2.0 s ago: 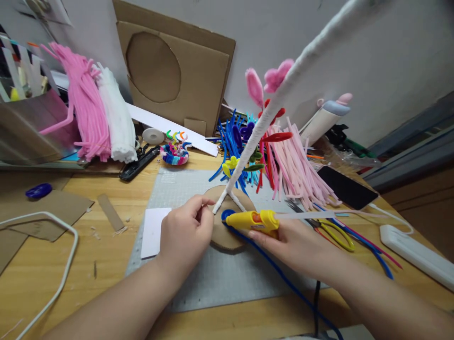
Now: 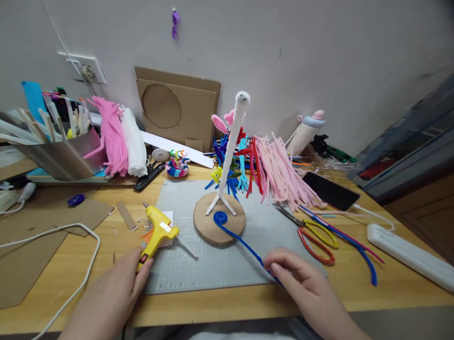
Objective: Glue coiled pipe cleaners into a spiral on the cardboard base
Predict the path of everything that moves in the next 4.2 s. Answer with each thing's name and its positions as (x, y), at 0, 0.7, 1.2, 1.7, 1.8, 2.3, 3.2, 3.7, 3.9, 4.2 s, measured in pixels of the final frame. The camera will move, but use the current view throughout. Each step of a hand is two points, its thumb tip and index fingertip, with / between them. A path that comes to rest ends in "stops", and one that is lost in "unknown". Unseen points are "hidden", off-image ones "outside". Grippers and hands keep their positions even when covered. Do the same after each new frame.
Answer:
left hand: (151, 261)/(147, 265) (215, 238)/(223, 227) (212, 236)/(227, 227) (217, 240)/(232, 226) (216, 240)/(232, 224) (219, 239)/(231, 223) (220, 232)/(225, 226) (212, 220)/(217, 210) (214, 215)/(217, 213) (215, 214)/(218, 215)
right hand: (270, 264)/(262, 268) (269, 244)/(261, 240) (261, 209)/(255, 209) (254, 203)/(252, 204) (253, 203)/(253, 204) (250, 204)/(253, 213) (221, 200)/(221, 207) (216, 209)/(214, 212) (221, 209)/(218, 210) (233, 216)/(227, 214)

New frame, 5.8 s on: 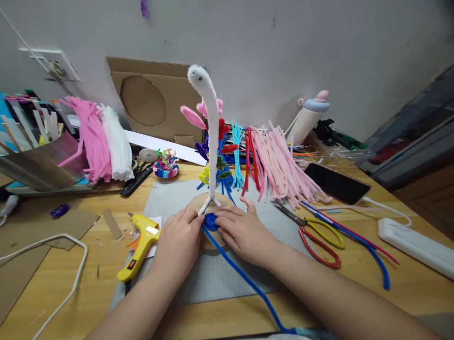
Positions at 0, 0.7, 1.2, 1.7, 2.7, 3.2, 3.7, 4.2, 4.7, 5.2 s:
coiled blue pipe cleaner: (210, 222) (209, 222) (209, 222) (209, 221) (211, 223) (211, 233) (210, 233) (212, 222) stops
left hand: (199, 226)/(205, 222) (202, 235)/(207, 235) (204, 239)/(210, 238) (204, 240)/(213, 239) (209, 244)/(217, 237) stops
right hand: (221, 230)/(212, 227) (219, 231)/(208, 226) (220, 231)/(207, 225) (221, 232)/(207, 225) (223, 235)/(210, 222) (214, 245)/(202, 223) (214, 245)/(202, 223) (222, 231)/(211, 207) (219, 235)/(209, 208) (220, 231)/(212, 203)

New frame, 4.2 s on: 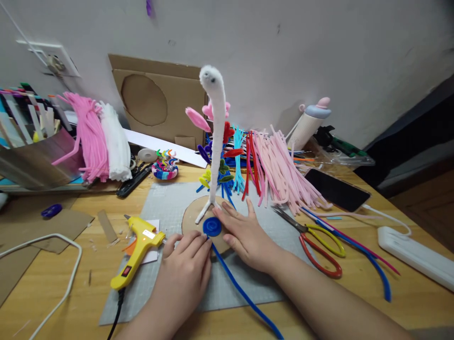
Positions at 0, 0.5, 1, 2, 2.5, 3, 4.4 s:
coiled blue pipe cleaner: (212, 228) (212, 227) (212, 227) (228, 274) (213, 246) (213, 245) (212, 226)
right hand: (223, 237)/(212, 212) (219, 241)/(210, 213) (221, 238)/(213, 208) (212, 250)/(201, 229) (211, 254)/(201, 229) (209, 257)/(200, 230) (230, 223)/(219, 216)

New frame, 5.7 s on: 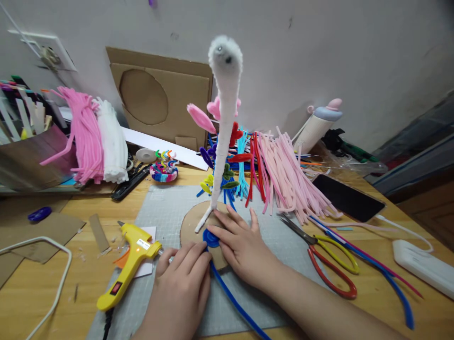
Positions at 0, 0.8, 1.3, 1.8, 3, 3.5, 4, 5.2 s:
yellow hot glue gun: (137, 251) (137, 251) (137, 251) (137, 251) (135, 253) (133, 260) (219, 258) (247, 256)
coiled blue pipe cleaner: (211, 238) (209, 237) (209, 237) (208, 242) (213, 260) (209, 247) (200, 253) (213, 238)
left hand: (206, 264)/(217, 258) (208, 269)/(220, 255) (209, 269)/(220, 257) (208, 269)/(220, 261) (133, 273)/(117, 275) (124, 306)/(111, 311) (211, 320)/(206, 301) (203, 240)/(212, 239)
right hand: (225, 242)/(207, 230) (224, 255)/(205, 240) (217, 264)/(206, 238) (211, 263)/(201, 236) (207, 281)/(199, 241) (214, 266)/(201, 230) (215, 328)/(194, 282) (238, 270)/(234, 280)

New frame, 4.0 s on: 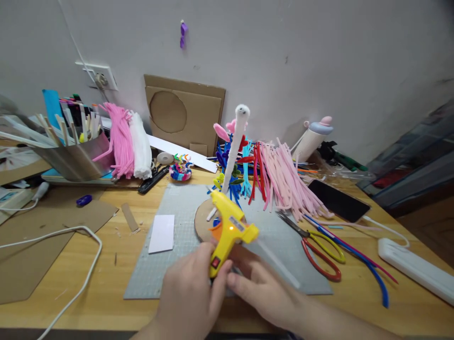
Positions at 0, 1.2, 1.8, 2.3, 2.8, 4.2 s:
yellow hot glue gun: (229, 230) (248, 233) (254, 231) (259, 229) (247, 218) (233, 229)
left hand: (224, 263)/(220, 255) (214, 225)/(221, 224) (214, 225)/(222, 224) (214, 225)/(221, 224) (215, 228)/(221, 227) (196, 216)/(205, 214)
right hand: (228, 265)/(212, 243) (242, 244)/(239, 253) unknown

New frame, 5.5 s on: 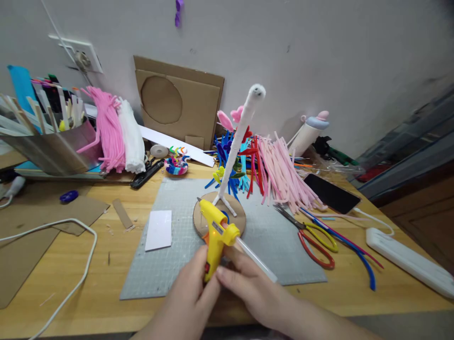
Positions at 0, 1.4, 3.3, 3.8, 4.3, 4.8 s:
yellow hot glue gun: (217, 233) (159, 227) stops
left hand: (219, 270)/(224, 244) (220, 234)/(229, 228) stops
right hand: (215, 269)/(202, 251) (260, 227)/(246, 229) unknown

